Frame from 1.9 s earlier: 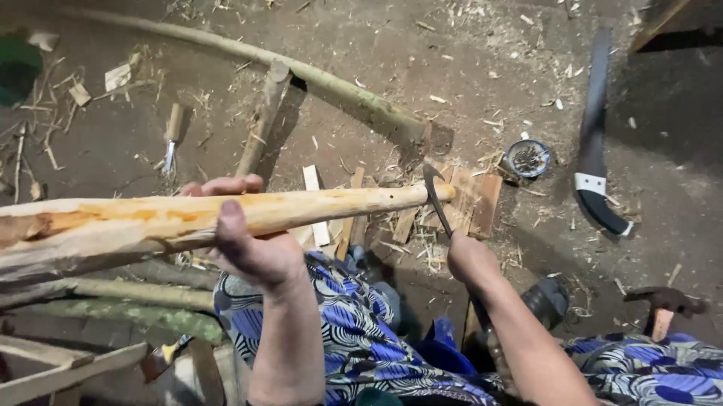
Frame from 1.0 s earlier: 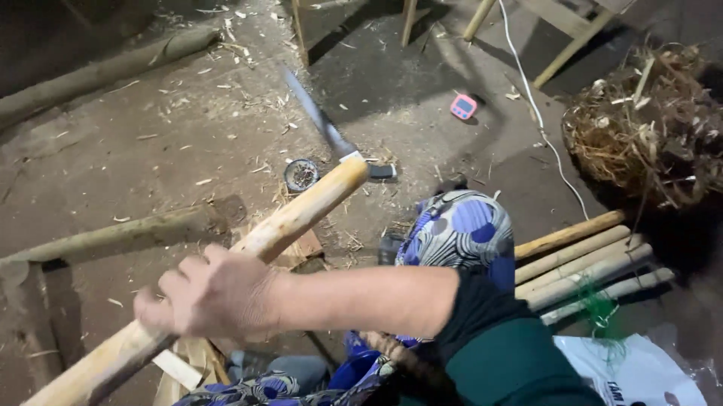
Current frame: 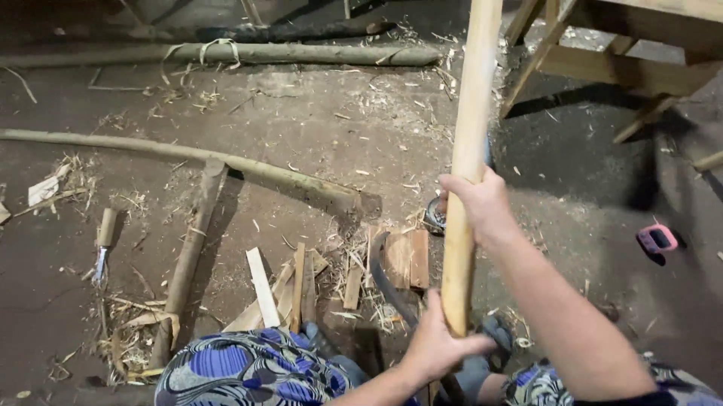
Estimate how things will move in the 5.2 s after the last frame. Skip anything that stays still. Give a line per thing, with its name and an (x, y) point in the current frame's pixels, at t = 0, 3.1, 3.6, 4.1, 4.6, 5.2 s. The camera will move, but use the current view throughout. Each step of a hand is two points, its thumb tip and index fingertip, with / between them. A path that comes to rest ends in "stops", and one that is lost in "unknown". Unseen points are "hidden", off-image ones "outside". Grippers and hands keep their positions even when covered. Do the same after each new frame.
peeled wooden pole: (470, 147) (313, 138) stops
peeled wooden pole: hidden outside outside (695, 286) (490, 248) (67, 273)
curved billhook with long wooden handle: (409, 314) (409, 314) (409, 314) (409, 314) (409, 314) (383, 320)
left hand: (492, 342)/(453, 299) (340, 356)/(330, 355) (347, 343)/(347, 335) (416, 356)/(430, 332) (539, 264)/(515, 216) (27, 252)/(72, 202)
right hand: (445, 181)/(453, 173) (546, 402)/(560, 391) (563, 385)/(563, 386) (709, 308)/outside unknown

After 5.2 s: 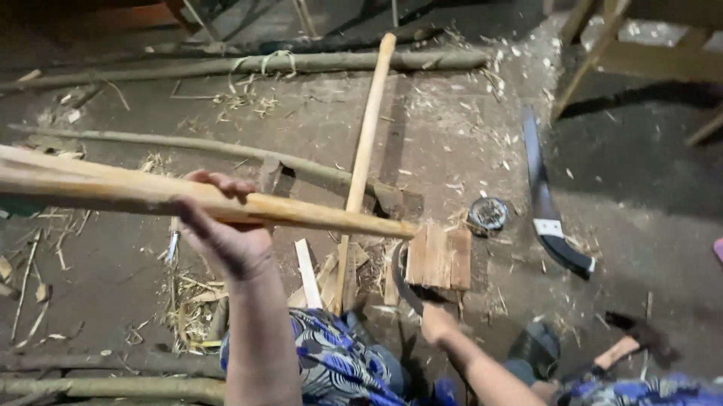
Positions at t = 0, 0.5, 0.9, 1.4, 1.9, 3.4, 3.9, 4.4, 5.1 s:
peeled wooden pole: (220, 204) (152, 209) (271, 194) (254, 223) (277, 236) (280, 236) (273, 241) (265, 243) (273, 240)
curved billhook with long wooden handle: (429, 318) (481, 305) (458, 290) (389, 330) (391, 324) (390, 321) (394, 315) (424, 304) (395, 321)
left hand: (179, 203)/(200, 175) (134, 216)/(173, 183) (278, 208)/(300, 189) (220, 216)/(222, 197) (217, 235)/(222, 218) (201, 244)/(217, 219) (184, 244)/(206, 222) (174, 245)/(202, 226) (183, 240)/(202, 227)
right hand: (420, 313)/(422, 312) (464, 301)/(465, 287) (447, 297)/(441, 289) (369, 333)/(368, 326) (374, 317)/(372, 318) (377, 316)/(374, 315) (385, 311)/(378, 305) (403, 293)/(400, 299) (382, 310)/(376, 310)

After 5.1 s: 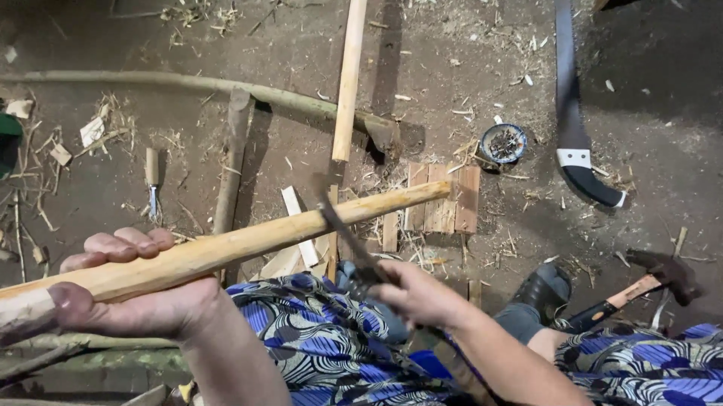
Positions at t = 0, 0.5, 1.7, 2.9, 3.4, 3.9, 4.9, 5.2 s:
peeled wooden pole: (209, 254) (202, 266) (210, 253) (213, 245) (214, 248) (216, 238) (209, 229) (203, 248)
curved billhook with long wooden handle: (395, 293) (393, 298) (440, 266) (425, 264) (441, 262) (440, 254) (441, 248) (448, 254)
left hand: (50, 303)/(96, 261) (63, 303)/(106, 270) (55, 283)/(99, 262) (42, 295)/(88, 258) (47, 292)/(92, 258) (48, 269)/(82, 255) (157, 214)/(186, 222) (89, 253)/(125, 261)
right hand: (378, 286)/(372, 284) (375, 295)/(365, 280) (414, 248)/(416, 253) (399, 252)/(403, 255) (415, 247)/(416, 251) (419, 239)/(416, 244) (417, 232)/(418, 235) (425, 238)/(425, 241)

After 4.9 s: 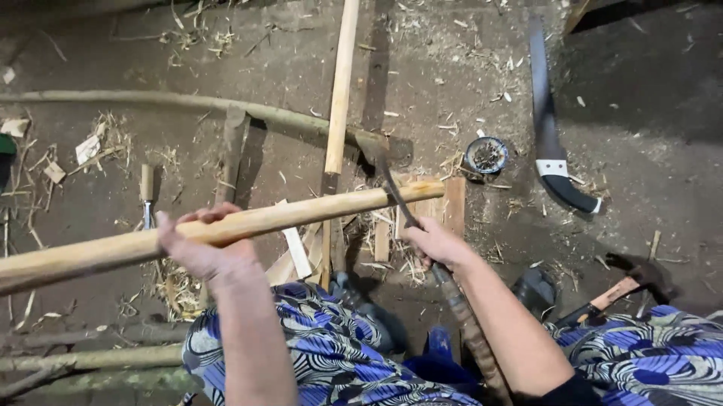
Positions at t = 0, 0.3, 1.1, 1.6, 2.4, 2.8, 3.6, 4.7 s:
peeled wooden pole: (209, 231) (203, 248) (187, 242) (199, 257) (207, 265) (212, 261) stops
curved billhook with long wooden handle: (429, 250) (435, 255) (459, 254) (392, 296) (382, 290) (378, 305) (399, 281) (386, 299)
left hand: (161, 216)/(187, 224) (96, 252)/(129, 260) (196, 225)/(199, 222) (158, 251)/(171, 240) (140, 263)/(159, 266) (150, 260)/(159, 262) (152, 258)/(164, 261) (130, 280)/(163, 262)
right hand: (406, 236)/(407, 239) (414, 240)/(414, 243) (436, 214)/(429, 216) (365, 279)/(359, 274) (357, 289)/(359, 285) (347, 298)/(349, 297) (374, 273)/(375, 276) (352, 297)/(351, 299)

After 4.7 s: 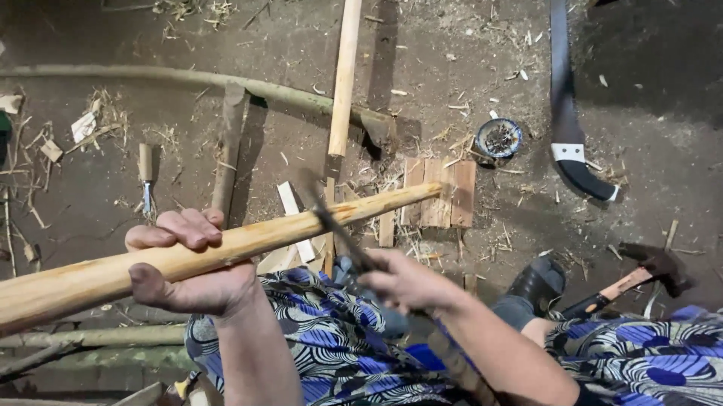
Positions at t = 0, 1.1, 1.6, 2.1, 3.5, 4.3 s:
peeled wooden pole: (215, 250) (198, 276) (204, 268) (212, 257) (219, 244) (214, 242)
curved billhook with long wooden handle: (393, 288) (390, 300) (388, 296) (391, 299) (401, 275) (419, 261)
left hand: (124, 266)/(161, 246) (124, 292)/(158, 264) (138, 297)/(173, 263) (122, 300)/(188, 251) (105, 275)/(161, 247) (103, 266)/(155, 246)
right hand: (358, 284)/(357, 286) (366, 290)/(361, 291) (363, 298)/(362, 298) (372, 291)/(363, 288) (379, 263)/(369, 257) (393, 245)/(391, 248)

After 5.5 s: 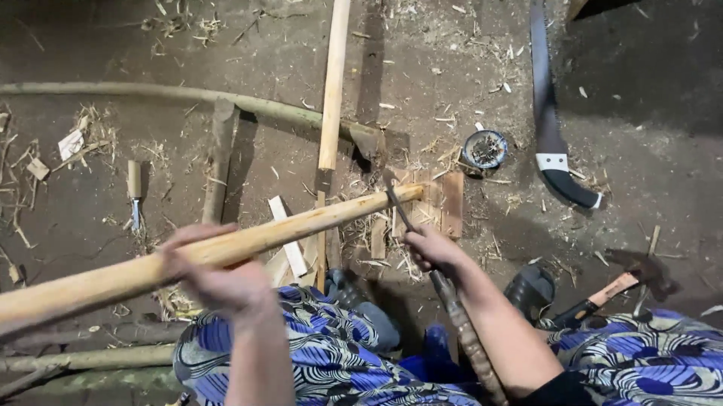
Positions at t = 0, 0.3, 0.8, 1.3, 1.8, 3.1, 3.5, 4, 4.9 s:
peeled wooden pole: (203, 254) (198, 239) (200, 284) (202, 292) (211, 296) (175, 254) (173, 271) (198, 279) (215, 267)
curved billhook with long wooden handle: (429, 259) (400, 276) (485, 249) (444, 302) (469, 279) (460, 270) (418, 288) (414, 288) (430, 274)
left hand: (165, 250)/(200, 245) (186, 220)/(218, 223) outside/(58, 325) outside/(38, 339) outside/(29, 337) (237, 238)/(249, 226) (152, 265)/(144, 241) (132, 274)/(140, 274) (103, 277)/(126, 282)
right hand: (402, 240)/(404, 247) (376, 260)/(377, 259) (473, 206)/(460, 209) (421, 287)/(441, 222) (443, 258)/(437, 236) (436, 251)/(434, 216) (392, 270)/(387, 269) (383, 271)/(382, 281) (397, 248)/(401, 264)

